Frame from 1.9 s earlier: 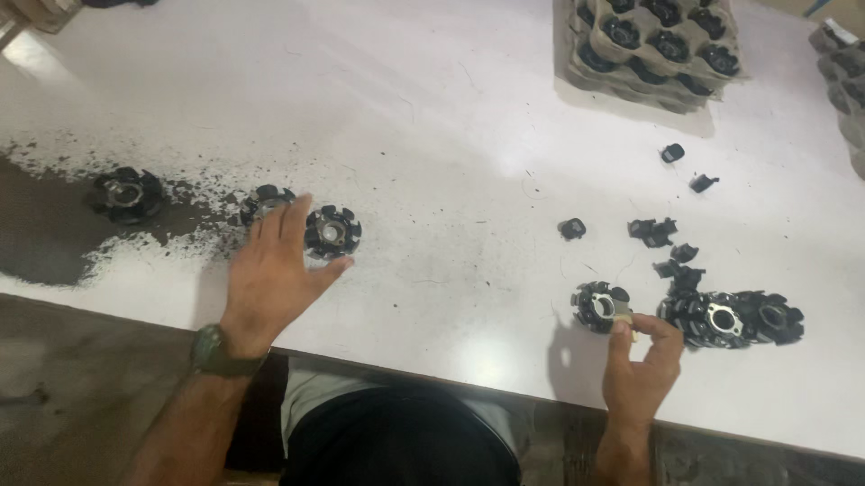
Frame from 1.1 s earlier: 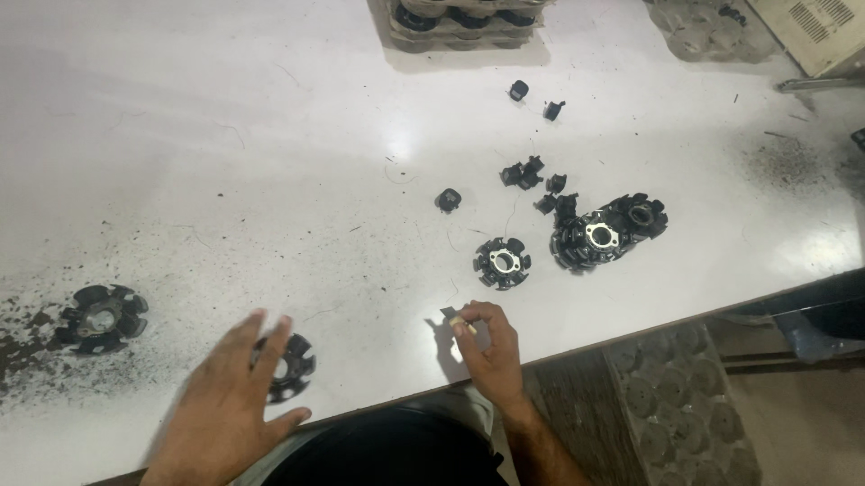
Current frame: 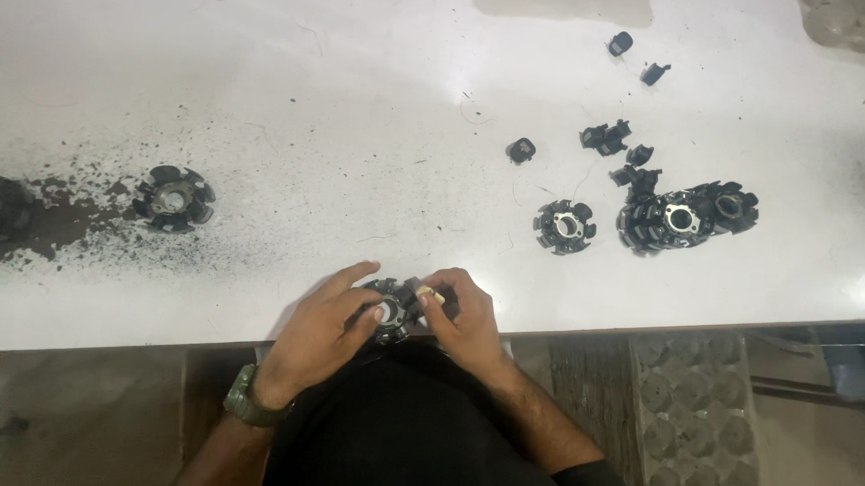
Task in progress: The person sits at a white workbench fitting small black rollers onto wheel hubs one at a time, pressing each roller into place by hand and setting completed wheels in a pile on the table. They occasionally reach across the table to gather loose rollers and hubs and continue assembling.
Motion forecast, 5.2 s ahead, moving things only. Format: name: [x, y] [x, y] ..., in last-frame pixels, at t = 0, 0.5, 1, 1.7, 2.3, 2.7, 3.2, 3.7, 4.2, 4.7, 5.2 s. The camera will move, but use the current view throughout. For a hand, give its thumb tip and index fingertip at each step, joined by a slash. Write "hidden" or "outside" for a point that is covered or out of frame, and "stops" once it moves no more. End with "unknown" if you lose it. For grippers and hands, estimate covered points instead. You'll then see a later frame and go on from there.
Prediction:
small flat metal blade tool: [424, 290] [412, 300] [418, 312] [410, 316] [415, 318] [411, 316] [420, 318] [407, 318] [414, 310] [408, 313] [406, 317]
left hand: [383, 313]/[380, 299] [364, 323]/[349, 328] [393, 316]/[390, 293] [393, 315]/[389, 305] [388, 309]/[380, 304] [386, 310]/[383, 302] [390, 305]/[382, 302] [384, 306]/[377, 305] [376, 293]/[372, 280] [380, 296]/[379, 281] [371, 308]/[365, 305]
right hand: [423, 293]/[426, 283] [406, 300]/[409, 290] [415, 316]/[420, 300] [405, 316]/[407, 301] [409, 319]/[413, 305] [406, 319]/[408, 304] [412, 318]/[418, 302] [400, 317]/[401, 307] [407, 309]/[412, 298] [405, 313]/[407, 301] [398, 318]/[401, 306]

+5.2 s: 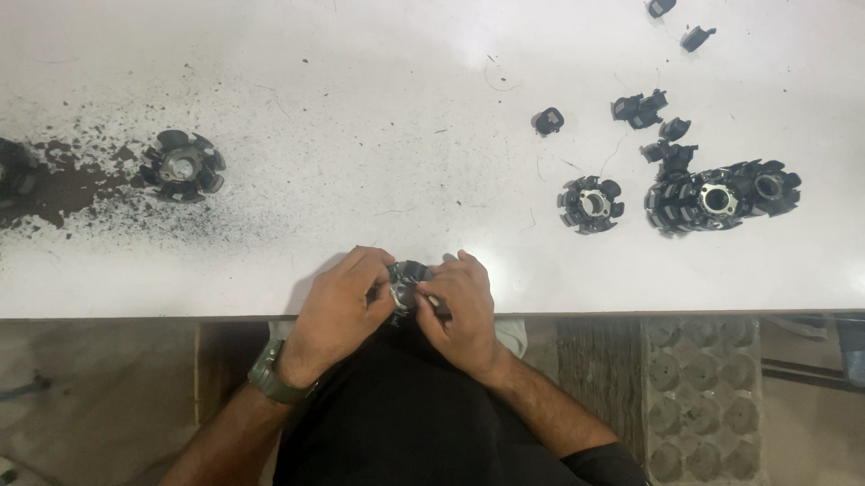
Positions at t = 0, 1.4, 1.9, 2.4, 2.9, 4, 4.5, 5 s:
black toothed wheel hub: [407, 292] [528, 215] [545, 196] stops
black toothed wheel hub: [182, 166] [178, 166] [399, 283] [402, 285] stops
small flat metal blade tool: [427, 297] [516, 242] [465, 260] [434, 275] [430, 279] [429, 288] [428, 293] [448, 285]
left hand: [391, 286]/[384, 283] [221, 153]/[121, 125] [415, 320]/[398, 238] [386, 289]/[380, 284] [402, 305]/[405, 270] [406, 278]/[401, 271] [400, 281]/[394, 278] [403, 279]/[393, 252]
right hand: [418, 297]/[422, 286] [507, 244]/[514, 239] [465, 267]/[471, 259] [429, 279]/[434, 268] [427, 284]/[430, 268] [420, 291]/[425, 278] [419, 292]/[424, 280] [435, 284]/[443, 275]

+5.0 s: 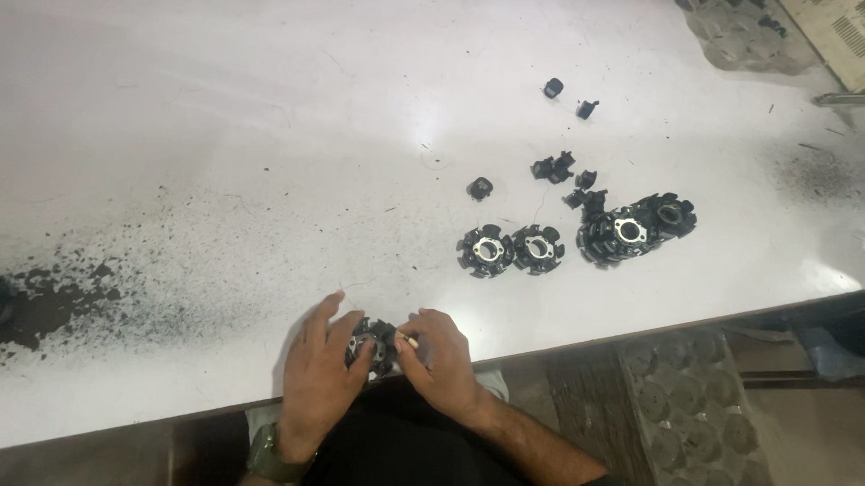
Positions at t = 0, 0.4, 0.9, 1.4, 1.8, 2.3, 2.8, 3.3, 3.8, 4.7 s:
black toothed wheel hub: [369, 347] [368, 350] [370, 351] [367, 355] [368, 356] [367, 356] [367, 358] [368, 354] [470, 279] [477, 270]
black toothed wheel hub: outside outside outside outside outside outside outside outside outside [362, 345]
small flat metal blade tool: [407, 339] [401, 339] [397, 340] [389, 352] [391, 349] [387, 359] [383, 362] [385, 351] [488, 277] [502, 282]
left hand: [366, 341]/[354, 318] [360, 344]/[353, 331] [361, 351]/[359, 339] [352, 342]/[352, 331] [359, 356]/[355, 343] [351, 342]/[349, 335] [346, 350]/[344, 341] [343, 360]/[340, 353] [9, 342]/outside [355, 380]/[401, 310]
right hand: [396, 341]/[400, 331] [394, 341]/[396, 332] [387, 341]/[392, 328] [380, 356]/[382, 342] [382, 349]/[383, 337] [379, 360]/[380, 349] [376, 363]/[377, 351] [386, 354]/[384, 345] [474, 276]/[482, 267] [500, 285]/[508, 276]

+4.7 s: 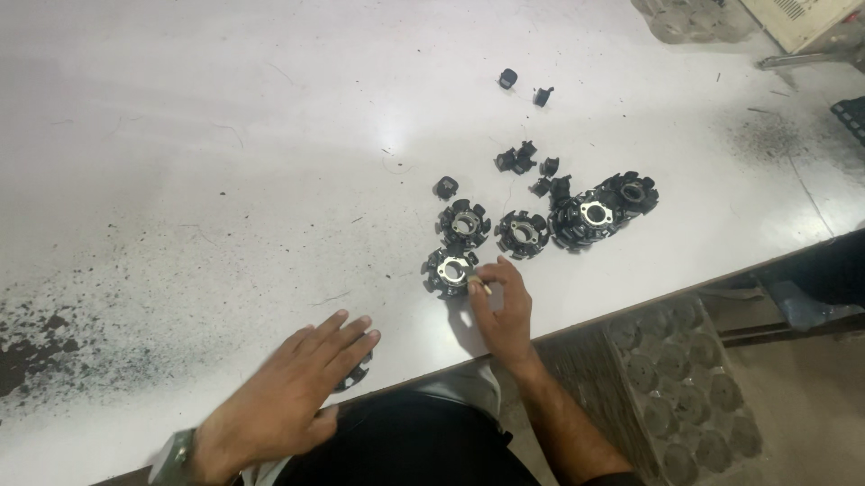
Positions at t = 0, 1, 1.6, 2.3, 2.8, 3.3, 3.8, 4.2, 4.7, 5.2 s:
small flat metal blade tool: [474, 281] [375, 360] [365, 365] [360, 364] [360, 365] [368, 361] [368, 351] [368, 352] stops
left hand: [337, 401]/[375, 323] [344, 367]/[332, 353] [337, 367]/[331, 357] [337, 358]/[330, 356] [334, 361]/[327, 366] [319, 367]/[299, 362] [329, 362]/[313, 347] [324, 358]/[320, 346] [323, 359]/[320, 349] [332, 376]/[330, 370]
right hand: [474, 285]/[479, 275] [372, 364]/[371, 349] [359, 369]/[357, 355] [353, 367]/[353, 353] [351, 367]/[350, 356] [358, 362]/[359, 351] [361, 354]/[362, 345] [362, 355]/[363, 346] [358, 360]/[357, 351] [357, 359]/[356, 347]

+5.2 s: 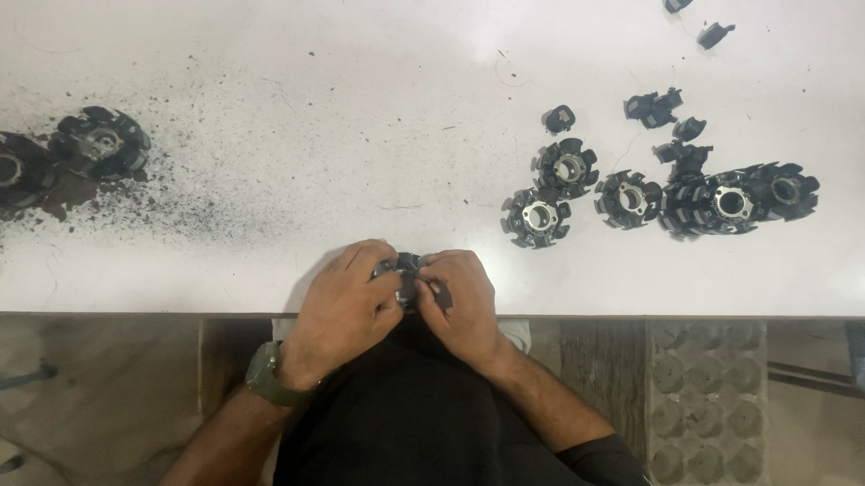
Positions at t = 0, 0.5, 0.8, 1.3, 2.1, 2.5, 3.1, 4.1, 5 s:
black toothed wheel hub: [404, 282] [404, 284] [401, 285] [400, 283] [468, 212] [476, 198] stops
black toothed wheel hub: [101, 143] [101, 143] [101, 143] [101, 143] [114, 163] [315, 224] [406, 275] stops
small flat metal blade tool: [430, 285] [426, 294] [424, 294] [413, 293] [465, 235] [456, 274] [442, 287] [439, 285] [433, 288]
left hand: [390, 292]/[390, 286] [388, 273]/[384, 266] [378, 283]/[377, 273] [374, 287]/[371, 284] [178, 210]/[64, 122] [326, 267]/[300, 182] [415, 287]/[407, 263] [408, 276]/[402, 272] [408, 289]/[405, 280]
right hand: [420, 283]/[425, 272] [415, 295]/[419, 284] [412, 293]/[417, 282] [403, 293]/[406, 279] [462, 242]/[468, 235] [456, 282]/[462, 273] [436, 287]/[439, 275] [430, 284]/[435, 273] [425, 288]/[428, 276]

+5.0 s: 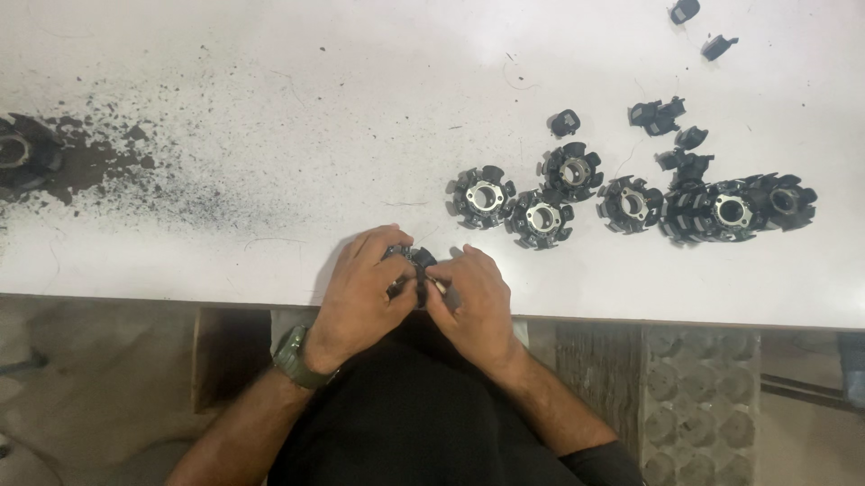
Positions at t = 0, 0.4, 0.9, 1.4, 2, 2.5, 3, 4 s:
black toothed wheel hub: [409, 274] [410, 272] [406, 273] [407, 279] [414, 281] [410, 284] [408, 284] [464, 235]
black toothed wheel hub: [16, 153] [16, 153] [16, 153] [16, 153] [16, 153] [16, 153] [16, 153] [82, 169]
small flat metal blade tool: [437, 283] [444, 286] [429, 287] [447, 281] [444, 273] [431, 288] [431, 290] [485, 237]
left hand: [412, 283]/[410, 274] [412, 271]/[407, 267] [405, 274]/[399, 271] [406, 259]/[402, 233] [407, 280]/[408, 267] [398, 272]/[397, 262] [390, 277]/[387, 271] [114, 191]/outside
right hand: [429, 284]/[433, 271] [435, 283]/[441, 274] [421, 285]/[426, 277] [438, 279]/[444, 271] [437, 273]/[442, 263] [421, 290]/[426, 276] [420, 290]/[425, 279] [475, 232]/[481, 225]

